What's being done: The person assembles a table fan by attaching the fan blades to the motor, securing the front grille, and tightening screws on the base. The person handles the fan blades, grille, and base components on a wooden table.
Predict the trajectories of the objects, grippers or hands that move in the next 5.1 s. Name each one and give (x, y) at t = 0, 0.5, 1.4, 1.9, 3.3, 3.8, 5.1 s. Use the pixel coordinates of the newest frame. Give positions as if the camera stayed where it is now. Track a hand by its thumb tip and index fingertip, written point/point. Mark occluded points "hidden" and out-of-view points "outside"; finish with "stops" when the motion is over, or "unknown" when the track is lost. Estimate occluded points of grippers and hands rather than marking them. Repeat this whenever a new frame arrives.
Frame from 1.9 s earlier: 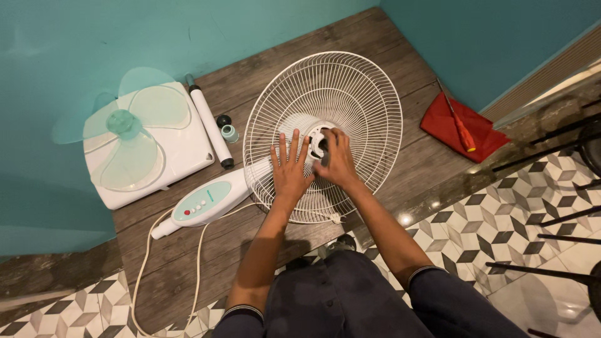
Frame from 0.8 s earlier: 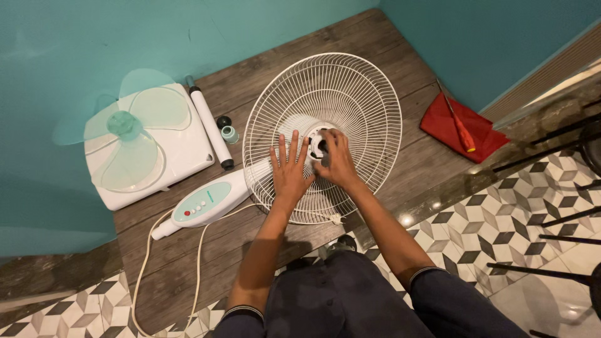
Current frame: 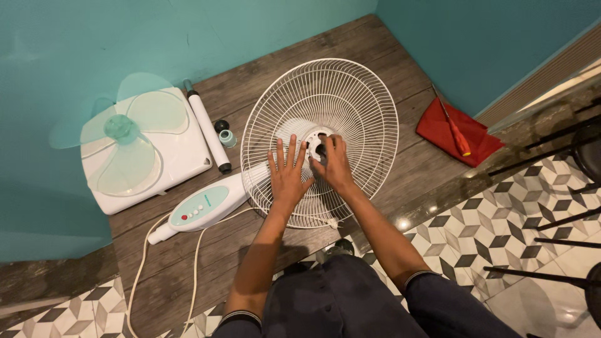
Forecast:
white wire fan grille: (319, 143) (320, 144) (321, 146) (329, 159) (328, 156) (331, 140) (342, 139)
white plastic ring nut: (319, 149) (319, 149) (318, 152) (323, 163) (327, 166) (333, 148) (343, 150)
left hand: (315, 182)/(305, 142) (316, 182)/(305, 142) (316, 183)/(306, 143) (320, 192)/(311, 154) (326, 189)/(310, 156) (332, 174)/(313, 142) (339, 172)/(327, 142)
right hand: (312, 161)/(322, 137) (311, 161)/(320, 137) (318, 166)/(314, 145) (317, 168)/(320, 154) (321, 179)/(331, 154) (327, 161)/(337, 136) (333, 160)/(347, 138)

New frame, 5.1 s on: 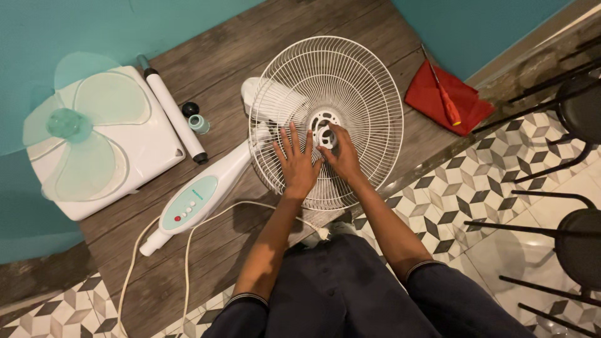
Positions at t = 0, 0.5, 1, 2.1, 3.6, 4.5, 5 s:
white wire fan grille: (326, 124) (337, 105) (351, 104) stops
white plastic ring nut: (327, 137) (345, 115) (358, 106) (360, 106) (282, 166) (281, 194) (229, 193)
left hand: (324, 160)/(310, 129) (344, 139)/(328, 112) (355, 129)/(339, 105) (355, 128)/(339, 102) (273, 185)/(253, 167) (278, 214)/(255, 201) (226, 212)/(201, 200)
right hand: (318, 148)/(331, 123) (338, 126)/(347, 102) (349, 116)/(357, 92) (352, 120)/(358, 93) (279, 177)/(284, 149) (279, 206)/(277, 179) (226, 205)/(226, 177)

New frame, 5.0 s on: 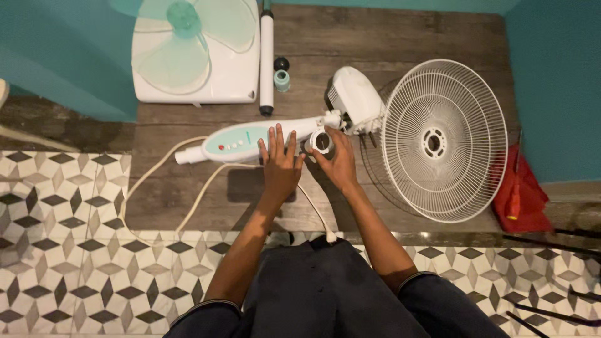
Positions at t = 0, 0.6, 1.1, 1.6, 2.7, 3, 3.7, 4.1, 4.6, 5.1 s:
white plastic ring nut: (322, 142) (306, 120) (305, 100) (299, 70) (294, 62) (299, 40) stops
left hand: (303, 156)/(293, 132) (281, 118)/(271, 94) (285, 93)/(276, 67) (283, 73)/(274, 47) (288, 71)/(277, 48) (288, 72)/(276, 49) (285, 94)/(270, 73) (291, 120)/(284, 103) (295, 157)/(296, 133) (312, 196)/(306, 175)
right hand: (311, 150)/(326, 127) (287, 114)/(303, 92) (289, 87)/(304, 66) (286, 54)/(302, 34) (289, 47)/(299, 33) (292, 45)/(301, 33) (300, 96)/(306, 83) (302, 122)/(306, 107) (303, 156)/(309, 133) (323, 198)/(328, 178)

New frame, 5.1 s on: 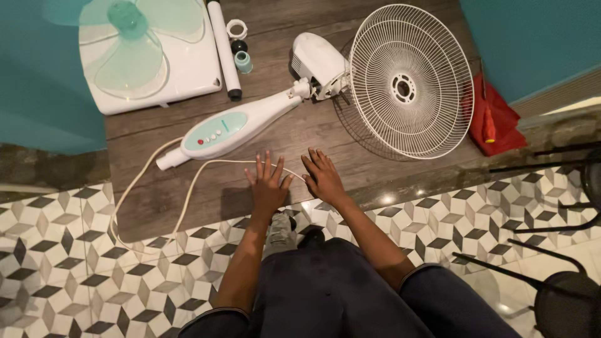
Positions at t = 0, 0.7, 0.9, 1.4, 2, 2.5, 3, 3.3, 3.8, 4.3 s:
white wire fan grille: (408, 84) (408, 84) (408, 84) (408, 84) (408, 84) (408, 84) (408, 84) (423, 76) (426, 78) (434, 78)
left hand: (292, 177)/(282, 158) (325, 168)/(312, 148) (334, 146)/(326, 123) (368, 125)/(370, 96) (423, 130)/(429, 101) (459, 120)/(464, 93) (453, 116)/(453, 92) (450, 116)/(448, 92) (428, 106)/(421, 86) (415, 107)/(398, 85)
right hand: (304, 176)/(303, 156) (331, 170)/(332, 154) (343, 149)/(343, 135) (379, 131)/(389, 118) (432, 136)/(446, 124) (478, 129)/(491, 118) (472, 132)/(492, 118) (468, 135)/(490, 120) (469, 136)/(492, 122) (470, 136)/(484, 126)

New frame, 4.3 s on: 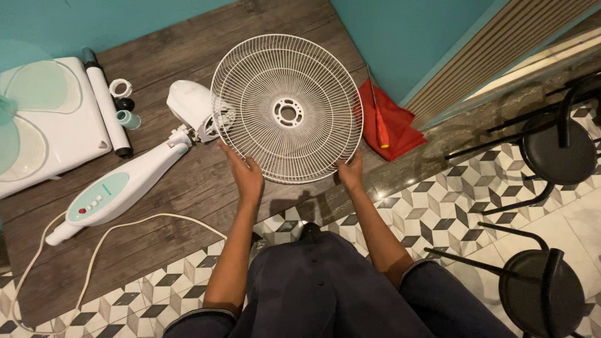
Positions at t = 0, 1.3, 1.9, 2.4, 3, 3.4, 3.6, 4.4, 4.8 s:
white wire fan grille: (287, 110) (231, 127) (181, 135) (167, 125) (230, 99) (257, 70) (263, 65) (260, 60) (257, 58)
left hand: (249, 156)/(217, 141) (173, 219)/(133, 198) (93, 225)/(76, 205) (81, 219)/(65, 198) (147, 159)/(145, 147) (193, 120)/(172, 110) (203, 122)/(186, 107) (210, 140)/(187, 118) (208, 142)/(186, 122)
right hand: (337, 159)/(350, 145) (306, 167)/(295, 163) (251, 184)/(241, 176) (221, 192)/(230, 175) (285, 158)/(287, 146) (303, 120)/(304, 109) (302, 116)/(308, 103) (287, 100)/(284, 95) (287, 111)/(292, 104)

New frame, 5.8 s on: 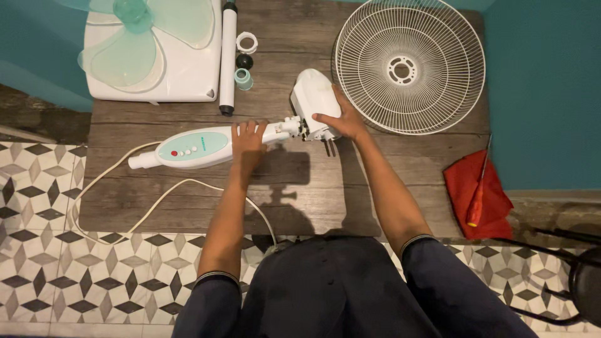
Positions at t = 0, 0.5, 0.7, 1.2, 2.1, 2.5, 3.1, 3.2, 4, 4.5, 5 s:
white fan motor with control column: (254, 137) (255, 158) (254, 168) (261, 181) (241, 183) (201, 177) (165, 168) (163, 167) (159, 164) (157, 155) (157, 154)
left hand: (265, 147)/(266, 121) (264, 169)/(268, 147) (263, 178)/(268, 157) (271, 193)/(274, 169) (256, 196)/(255, 167) (215, 189)/(206, 163) (176, 180)/(170, 154) (174, 179)/(167, 153) (172, 176)/(166, 152) (170, 167)/(165, 141) (169, 167)/(171, 141)
right hand: (316, 119)/(335, 86) (317, 151)/(342, 121) (315, 165)/(340, 136) (322, 181)/(352, 155) (303, 177)/(332, 146) (260, 171)/(292, 142) (217, 163)/(256, 136) (216, 163)/(254, 135) (211, 160)/(249, 134) (226, 150)/(250, 136) (226, 183)/(247, 164)

